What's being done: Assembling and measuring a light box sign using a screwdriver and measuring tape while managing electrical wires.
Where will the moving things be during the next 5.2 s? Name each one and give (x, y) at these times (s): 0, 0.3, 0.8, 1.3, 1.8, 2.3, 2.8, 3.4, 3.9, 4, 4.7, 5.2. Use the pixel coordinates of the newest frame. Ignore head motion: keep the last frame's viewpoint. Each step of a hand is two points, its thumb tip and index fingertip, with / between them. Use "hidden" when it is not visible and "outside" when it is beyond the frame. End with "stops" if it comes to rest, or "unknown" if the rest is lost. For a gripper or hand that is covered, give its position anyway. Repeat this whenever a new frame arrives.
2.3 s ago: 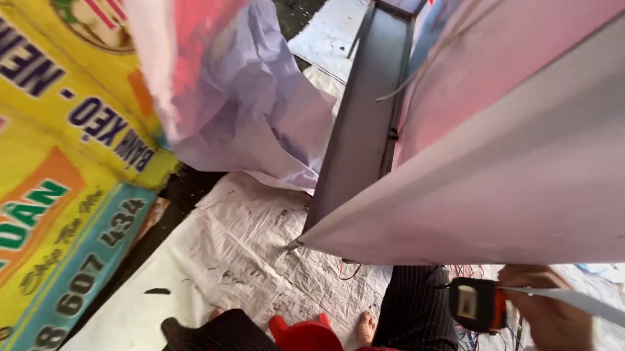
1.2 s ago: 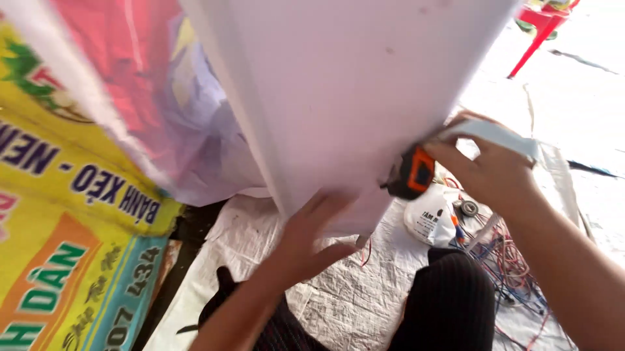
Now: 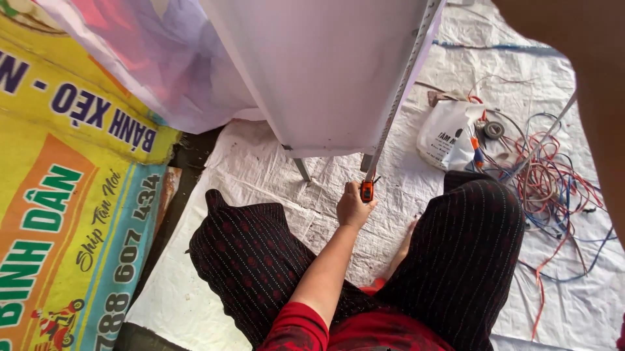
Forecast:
black and orange tape measure: (366, 191) (358, 194) (358, 197) (357, 190) (375, 203) (276, 210) (263, 285) (237, 294) (214, 296) (229, 283) (301, 252) (300, 258)
left hand: (376, 203)/(359, 188) (367, 205)/(354, 184) (362, 208)/(356, 189) (358, 207)/(352, 192) (377, 210)/(366, 188) (314, 226)/(266, 173) (273, 277)/(283, 251) (247, 263)/(250, 274) (240, 285)/(221, 286) (263, 289)/(240, 279) (316, 256)/(299, 251) (319, 263)/(300, 251)

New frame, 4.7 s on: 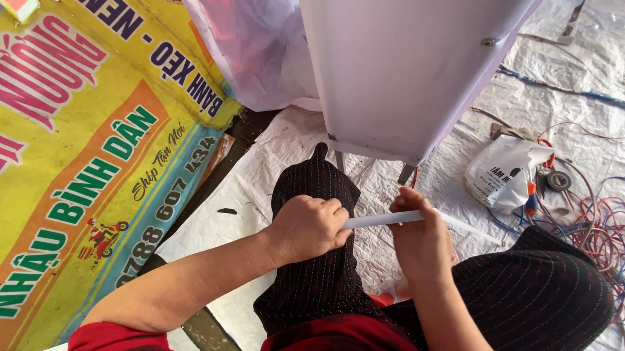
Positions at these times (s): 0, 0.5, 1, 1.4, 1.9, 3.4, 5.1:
black and orange tape measure: (332, 224) (328, 231) (324, 234) (320, 236) (315, 237) (400, 281) (470, 183)
orange and blue screwdriver: (531, 197) (531, 197) (531, 197) (531, 197) (531, 197) (531, 197) (514, 211)
left hand: (346, 231)/(331, 223) (345, 240)/(329, 226) (337, 242)/(322, 228) (335, 244)/(320, 229) (332, 246)/(314, 232) (419, 268)/(423, 262) (287, 214)/(286, 202)
right hand: (425, 203)/(405, 191) (425, 203)/(405, 186) (428, 207)/(407, 190) (432, 206)/(410, 190) (437, 206)/(415, 190) (375, 301)/(426, 239) (519, 212)/(526, 218)

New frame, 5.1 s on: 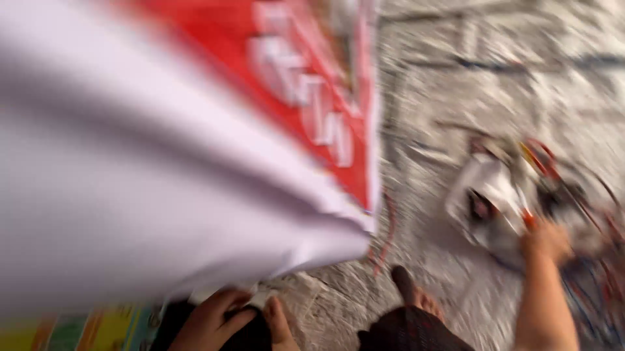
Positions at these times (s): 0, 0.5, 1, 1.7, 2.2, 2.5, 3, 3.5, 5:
orange and blue screwdriver: (528, 220) hidden hidden hidden outside outside outside outside outside
left hand: (250, 305)/(251, 290) (279, 293)/(277, 277) (175, 213)/(182, 201) (190, 222)/(210, 219) (187, 228)/(200, 217) (178, 232)/(197, 220) (170, 236)/(192, 223) (170, 237)/(193, 224) (163, 270)/(151, 259)

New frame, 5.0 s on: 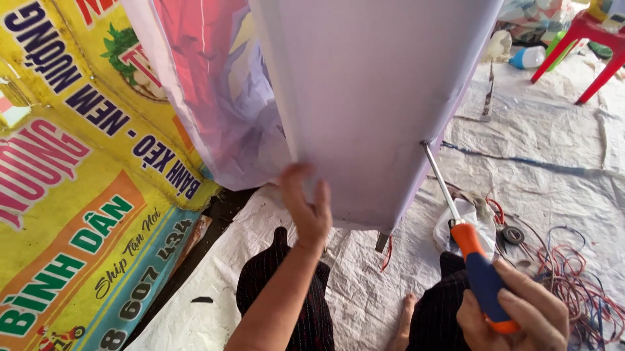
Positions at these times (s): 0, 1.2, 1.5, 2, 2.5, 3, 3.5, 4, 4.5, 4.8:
orange and blue screwdriver: (469, 244) (445, 256) (453, 256) (443, 256) (445, 250) (439, 252) (441, 255) (456, 255) (444, 254) (434, 254)
left hand: (326, 179)/(315, 169) (449, 216)/(434, 231) (448, 215)/(447, 230) (437, 210)/(455, 226) (436, 206)/(461, 217) (432, 208)/(447, 224) (441, 212)/(441, 219) (441, 215)/(454, 217) (441, 216)/(437, 220) (442, 219)/(430, 220)
right hand: (468, 294)/(512, 301) (442, 326)/(470, 315) (445, 320)/(474, 309) (418, 332)/(457, 313) (434, 326)/(462, 321) (425, 320)/(436, 311) (426, 305)/(447, 313) (428, 304)/(493, 298) (414, 302)/(460, 284) (419, 305)/(442, 297)

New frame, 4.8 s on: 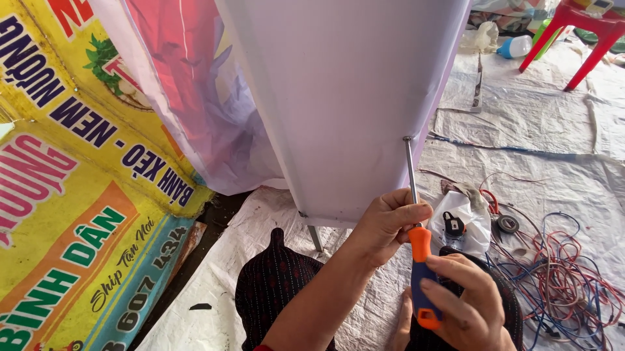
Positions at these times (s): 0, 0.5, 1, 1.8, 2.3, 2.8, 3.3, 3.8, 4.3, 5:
orange and blue screwdriver: (420, 246) (427, 245) (439, 244) (421, 244) (433, 245) (435, 246) (427, 245) (435, 251) stops
left hand: (426, 211)/(415, 213) (420, 206)/(419, 212) (427, 204)/(432, 211) (424, 206)/(411, 213) (420, 203)/(425, 206) (419, 203)/(433, 202) (414, 202)/(406, 209) (424, 208)/(428, 210) (422, 202)/(437, 207) (421, 199)/(424, 211)
right hand: (409, 298)/(429, 287) (422, 300)/(445, 288) (416, 284)/(449, 271) (407, 294)/(432, 286) (417, 285)/(452, 274) (409, 294)/(459, 271) (417, 279)/(446, 263) (421, 293)/(446, 287) (422, 288)/(447, 283) (407, 296)/(451, 276)

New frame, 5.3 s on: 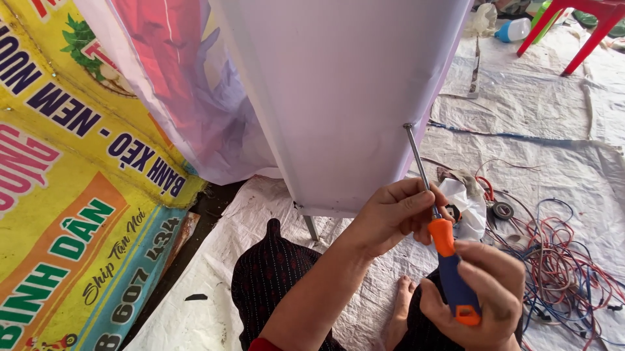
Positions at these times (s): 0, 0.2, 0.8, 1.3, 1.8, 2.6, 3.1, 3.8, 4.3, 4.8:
orange and blue screwdriver: (441, 238) (442, 236) (400, 280) (385, 287) stops
left hand: (426, 197)/(440, 201) (430, 195)/(426, 205) (386, 212)/(395, 202) (378, 227)/(383, 219) (378, 227)/(383, 217) (380, 228)/(384, 221) (383, 232)/(382, 234) (380, 229)/(383, 222) stops
right hand: (421, 282)/(466, 264) (431, 277)/(472, 270) (400, 316)/(402, 304) (384, 314)/(386, 304) (384, 313)/(387, 301) (397, 309)/(385, 301) (395, 309)/(388, 303) (392, 309)/(386, 304) (385, 314)/(388, 295) (392, 312)/(389, 300)

